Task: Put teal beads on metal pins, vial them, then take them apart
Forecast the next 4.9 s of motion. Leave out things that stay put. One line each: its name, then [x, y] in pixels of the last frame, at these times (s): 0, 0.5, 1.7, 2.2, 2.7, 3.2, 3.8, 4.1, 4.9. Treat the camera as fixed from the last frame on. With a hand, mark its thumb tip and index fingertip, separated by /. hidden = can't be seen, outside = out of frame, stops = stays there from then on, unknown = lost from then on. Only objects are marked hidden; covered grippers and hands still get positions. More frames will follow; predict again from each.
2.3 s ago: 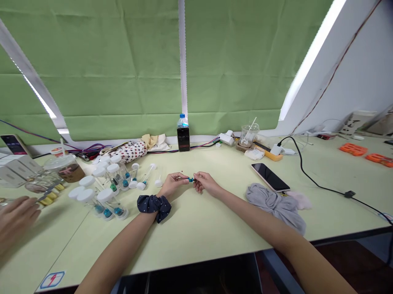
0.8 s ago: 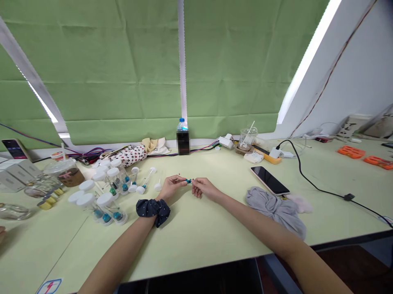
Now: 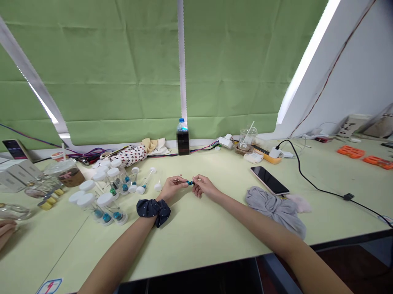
right hand: [192, 177]/[194, 183] [192, 179]/[194, 185] [192, 177]/[194, 183] [192, 179]/[194, 186] [191, 179]/[193, 187] [191, 180]/[193, 186] [192, 179]/[193, 187] [192, 180]/[191, 188] [199, 173]/[195, 175]

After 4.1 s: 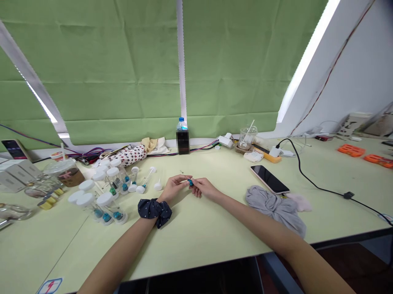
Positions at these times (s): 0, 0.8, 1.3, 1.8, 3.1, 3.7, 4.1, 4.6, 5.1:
metal pin with teal beads: [191, 183] [190, 182] [194, 180] [201, 170] [186, 178] [183, 183] [177, 179] stops
clear plastic vial: [158, 184] [158, 184] [158, 179] [184, 174] [189, 175] [190, 178] [182, 172] [181, 171] [182, 174]
white vial cap: [217, 148] [217, 148] [217, 148] [217, 148] [217, 148] [217, 148] [217, 148] [217, 148] [203, 172]
left hand: [189, 183]/[191, 180] [192, 185]/[190, 180] [170, 179]/[163, 168] [184, 181]/[184, 172] [188, 181]/[188, 172] [189, 183]/[191, 174] [182, 178]/[182, 170] stops
right hand: [192, 179]/[191, 187] [199, 172]/[195, 175] [205, 168]/[201, 170] [214, 162]/[211, 164] [202, 170]/[197, 171] [204, 167]/[196, 177] [214, 156]/[215, 151] [214, 152]/[215, 151] [203, 176]/[203, 170]

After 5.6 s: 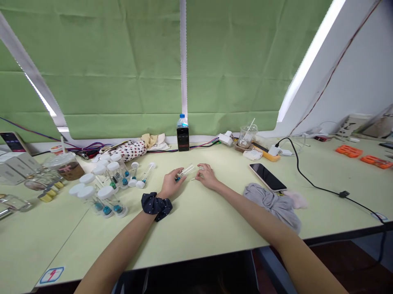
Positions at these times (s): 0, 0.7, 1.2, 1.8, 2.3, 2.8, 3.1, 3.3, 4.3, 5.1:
metal pin with teal beads: [178, 177] [178, 178] [178, 178] [182, 179] [179, 176] [181, 179] [182, 181] [185, 182] [177, 178] [167, 173]
clear plastic vial: [184, 172] [186, 172] [186, 173] [182, 173] [185, 170] [189, 174] [190, 175] [192, 177] [181, 173] [167, 169]
white vial cap: [200, 172] [202, 169] [203, 168] [202, 165] [203, 166] [201, 165] [201, 168] [202, 171] [192, 168] [174, 169]
left hand: [185, 177]/[184, 169] [186, 178]/[186, 169] [187, 178]/[187, 169] [183, 173]/[183, 165] [186, 175]/[185, 167] [189, 178]/[190, 170] [190, 179]/[191, 172] [192, 181]/[193, 178] [189, 179]/[189, 179] [100, 203]/[84, 190]
right hand: [196, 178]/[197, 178] [204, 165]/[204, 167] [204, 162]/[205, 164] [202, 165]/[199, 163] [202, 166]/[205, 161] [202, 162]/[205, 165] [199, 167]/[198, 166] [199, 168]/[200, 169] [186, 169]/[189, 169] [167, 183]/[171, 178]

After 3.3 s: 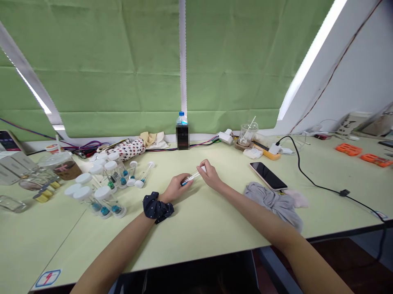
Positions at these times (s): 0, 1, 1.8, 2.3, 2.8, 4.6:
metal pin with teal beads: [185, 182] [177, 178] [166, 173] [157, 177] [160, 179] hidden
clear plastic vial: [192, 177] [181, 173] [167, 169] [156, 174] [158, 175] [153, 181]
white vial cap: [203, 170] [192, 168] [174, 168] [160, 175] [157, 176] [151, 180]
white-capped vial with teal beads: [146, 174] [146, 174] [146, 174] [146, 174] [146, 174] [159, 174]
white-capped vial with teal beads: [132, 173] [132, 173] [132, 173] [132, 173] hidden [147, 171]
left hand: [192, 180]/[193, 177] [189, 179]/[189, 178] [97, 204]/[78, 192] [156, 195]/[156, 175] [160, 178]/[162, 167] unknown
right hand: [199, 168]/[200, 168] [186, 168]/[189, 168] [166, 182]/[171, 177] [167, 173]/[155, 163] unknown

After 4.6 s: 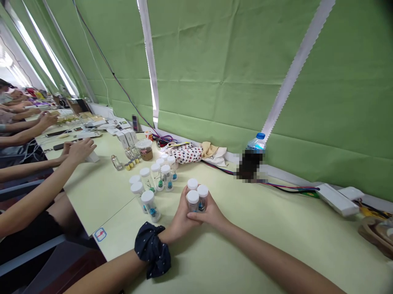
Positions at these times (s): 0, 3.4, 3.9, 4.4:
right hand: [190, 216]/[197, 187] [278, 192]/[269, 185] unknown

